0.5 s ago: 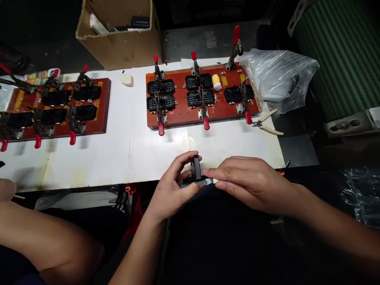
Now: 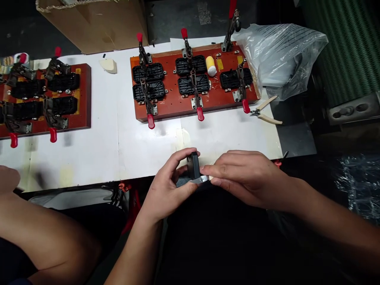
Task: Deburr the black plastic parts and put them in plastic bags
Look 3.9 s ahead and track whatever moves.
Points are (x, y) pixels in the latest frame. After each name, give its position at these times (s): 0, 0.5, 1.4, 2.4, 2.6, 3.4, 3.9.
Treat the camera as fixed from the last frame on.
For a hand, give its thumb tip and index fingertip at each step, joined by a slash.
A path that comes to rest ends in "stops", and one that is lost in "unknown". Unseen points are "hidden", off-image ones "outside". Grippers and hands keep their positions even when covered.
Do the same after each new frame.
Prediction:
black plastic part: (194, 166) (201, 172) (196, 153) (200, 150) (200, 150) (203, 154) (203, 160)
slim metal deburring knife: (207, 179) (226, 144) (220, 160) (223, 159) (220, 159) (221, 144) (230, 139)
left hand: (201, 180)/(197, 151) (207, 186)/(205, 158) (185, 140)/(184, 137) (202, 165)/(204, 135) (202, 164)/(205, 135) (207, 167)/(210, 141) (206, 168)/(204, 143)
right hand: (216, 183)/(201, 176) (218, 149)/(216, 148) (214, 165)/(211, 157) (228, 163)/(210, 153) (226, 163)/(208, 152) (228, 147)/(214, 139) (221, 141)/(224, 150)

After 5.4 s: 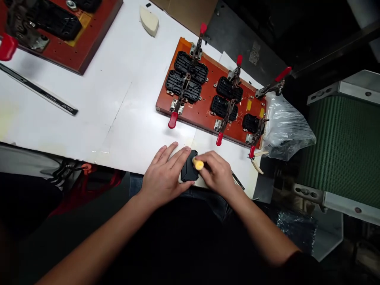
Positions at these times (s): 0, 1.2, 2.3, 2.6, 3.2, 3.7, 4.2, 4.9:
black plastic part: (189, 167) (190, 169) (191, 169) (190, 168) (193, 170) (193, 177) (194, 171) (187, 193)
yellow and white cylindrical tool: (198, 164) (202, 161) (200, 164) (196, 173) (198, 173) (229, 151) (246, 118) (243, 119)
orange air blow gun: (244, 201) (244, 201) (244, 201) (244, 201) (244, 201) (244, 201) (244, 201) (245, 214)
left hand: (192, 178)/(192, 150) (191, 183)/(195, 155) (191, 183)/(196, 155) (192, 183)/(196, 155) (192, 184)/(197, 156) (189, 183)/(197, 158) (189, 182)/(198, 159) (184, 203)/(195, 172)
right hand: (204, 168)/(197, 164) (198, 163)/(203, 164) (209, 172)/(202, 168) (208, 181)/(200, 179) (203, 175)/(201, 174) (232, 148)/(241, 141) (254, 142)/(252, 137) (240, 210)/(239, 203)

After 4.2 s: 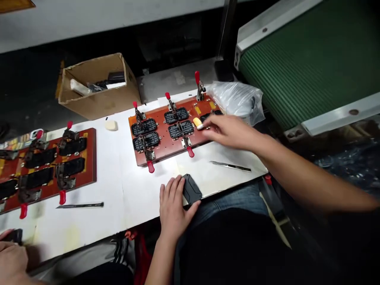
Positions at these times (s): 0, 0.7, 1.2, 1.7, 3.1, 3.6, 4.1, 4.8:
black plastic part: (191, 189) (193, 210) (181, 252) (184, 223) (194, 186) (192, 181) (190, 175) (195, 173)
orange air blow gun: (268, 180) (279, 189) (228, 215) (257, 224) hidden hidden hidden (264, 183)
left hand: (195, 199)/(184, 179) (199, 219)/(187, 191) (187, 255)/(171, 231) (187, 223)/(191, 206) (192, 191)/(188, 178) unknown
right hand: (204, 141)/(203, 136) (270, 190)/(265, 183) (225, 221)/(230, 206) (262, 219)/(246, 211) unknown

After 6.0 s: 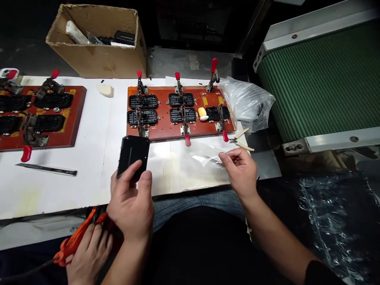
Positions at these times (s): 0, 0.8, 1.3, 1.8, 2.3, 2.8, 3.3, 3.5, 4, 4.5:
black plastic part: (134, 158) (178, 165) (173, 163) (170, 160) (167, 166) (164, 189) (167, 178) (184, 170) (185, 169) (189, 168)
small clear plastic bag: (209, 156) (185, 175) (185, 175) (185, 167) (189, 166) (175, 169) (173, 172) (186, 168) (190, 173) (192, 173)
left hand: (155, 170)/(146, 161) (179, 175)/(182, 178) (178, 176)/(179, 176) (172, 171)/(174, 170) (168, 176)/(164, 169) (160, 196)/(153, 188) (164, 185)/(156, 178) (175, 188)/(172, 173) (177, 175)/(175, 163) (184, 179)/(170, 166)
right hand: (219, 155)/(225, 158) (188, 172)/(188, 174) (194, 172)/(192, 171) (187, 171)/(193, 159) (198, 161)/(198, 163) (186, 171)/(180, 170) (180, 190)/(165, 182) (181, 189)/(164, 183) (193, 168)/(195, 161) (196, 159)/(197, 153)

